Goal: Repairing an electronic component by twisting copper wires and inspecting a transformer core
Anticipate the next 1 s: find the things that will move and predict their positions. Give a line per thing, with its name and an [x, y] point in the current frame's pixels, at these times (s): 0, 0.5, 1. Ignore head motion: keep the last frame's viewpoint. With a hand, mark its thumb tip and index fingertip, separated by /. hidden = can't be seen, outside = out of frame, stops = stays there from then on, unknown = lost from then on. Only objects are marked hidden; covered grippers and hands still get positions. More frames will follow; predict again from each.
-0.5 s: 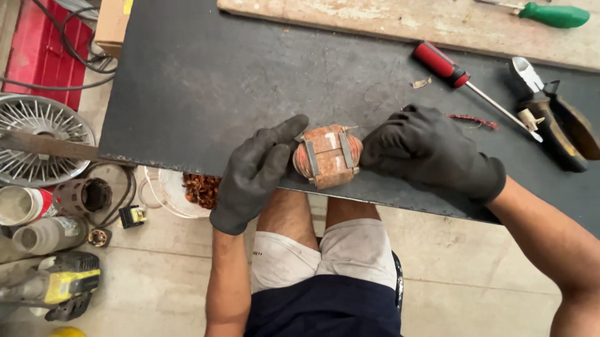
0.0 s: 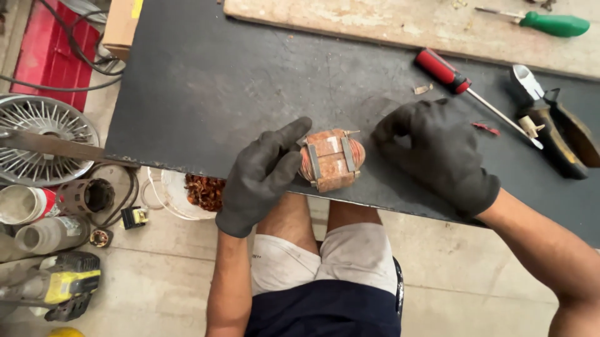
left hand: [302, 160]/[304, 125] [297, 157]/[299, 123] [291, 152]/[298, 122]
right hand: [387, 144]/[389, 139] [391, 156]/[353, 144] [370, 139]/[354, 94]

